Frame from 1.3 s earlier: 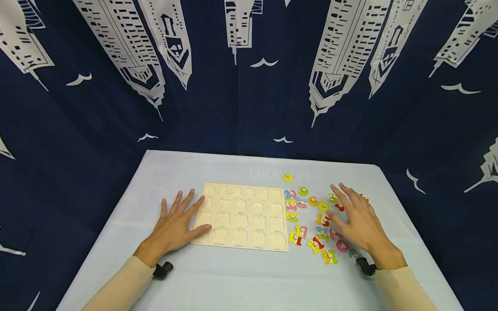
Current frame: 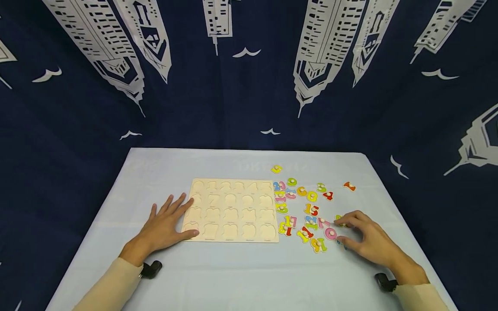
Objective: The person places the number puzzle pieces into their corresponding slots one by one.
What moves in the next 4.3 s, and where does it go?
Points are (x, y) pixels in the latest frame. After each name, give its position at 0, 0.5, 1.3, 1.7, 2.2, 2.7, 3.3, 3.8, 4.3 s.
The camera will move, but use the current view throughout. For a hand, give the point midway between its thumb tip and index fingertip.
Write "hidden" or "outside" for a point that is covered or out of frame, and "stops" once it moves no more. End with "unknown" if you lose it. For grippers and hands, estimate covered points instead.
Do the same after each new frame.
pink number 0 piece: (331, 233) (329, 233) (300, 213) (259, 196) (215, 187) (197, 185) stops
right hand: (341, 231) (333, 235) (305, 216) (264, 195) (220, 186) (202, 186) (206, 183) (266, 165) (334, 171)

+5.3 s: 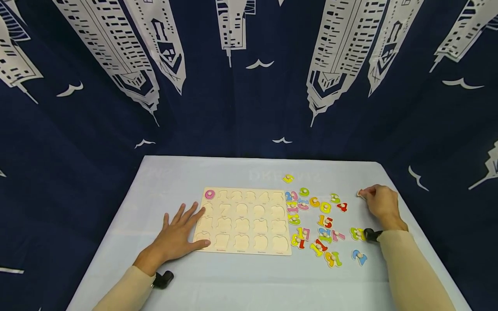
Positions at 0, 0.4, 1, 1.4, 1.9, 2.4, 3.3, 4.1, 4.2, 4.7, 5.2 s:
orange number 1 piece: (361, 194) (350, 183) (296, 174) (262, 180) (235, 191) (222, 195) stops
right hand: (369, 194) (356, 182) (303, 172) (267, 177) (239, 189) (226, 194) (225, 195) (224, 198) (225, 199) (269, 202) (345, 239)

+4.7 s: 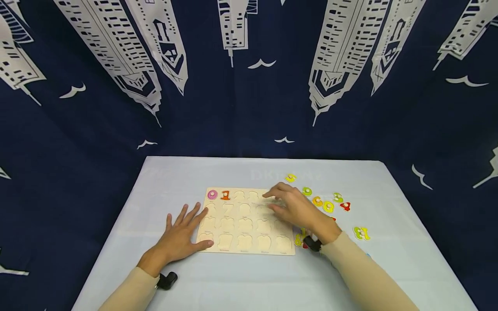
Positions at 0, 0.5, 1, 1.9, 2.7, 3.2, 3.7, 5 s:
blue number 2 piece: (363, 257) (363, 257) (361, 257) (360, 252) (275, 208) (240, 198) stops
right hand: (272, 202) (348, 239) (366, 259) (365, 253) (281, 206) (245, 196) (244, 195) (312, 185)

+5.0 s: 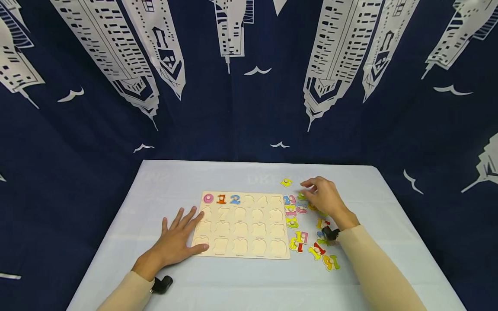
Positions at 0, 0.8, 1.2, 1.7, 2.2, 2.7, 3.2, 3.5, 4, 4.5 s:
green number 3 piece: hidden (332, 202) (328, 201) (303, 193) (268, 201) (247, 202) stops
right hand: (307, 189) (336, 202) (334, 199) (310, 191) (273, 199) (253, 201) (254, 200) (253, 200) (254, 200) (292, 197)

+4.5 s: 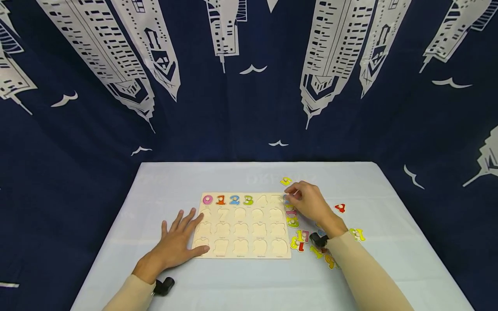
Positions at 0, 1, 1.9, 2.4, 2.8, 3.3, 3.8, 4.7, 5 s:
red number 4 piece: (340, 207) (339, 206) (312, 202) (282, 199) (263, 199) stops
right hand: (291, 195) (345, 208) (318, 201) (286, 199) (268, 200) (266, 201) (271, 194) (290, 182) (291, 182)

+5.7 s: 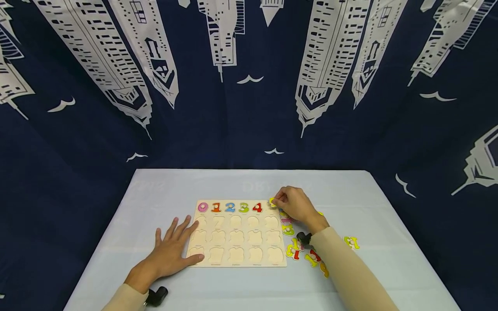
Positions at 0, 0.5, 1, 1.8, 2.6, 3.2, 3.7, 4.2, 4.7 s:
yellow-orange number 6 piece: (308, 212) (308, 212) (308, 212) (308, 212) (308, 212) (303, 207) (236, 221) (203, 225) (201, 224)
right hand: (280, 201) (277, 208) (275, 207) (306, 198) (320, 215) (306, 207) (241, 219) (209, 224) (206, 222)

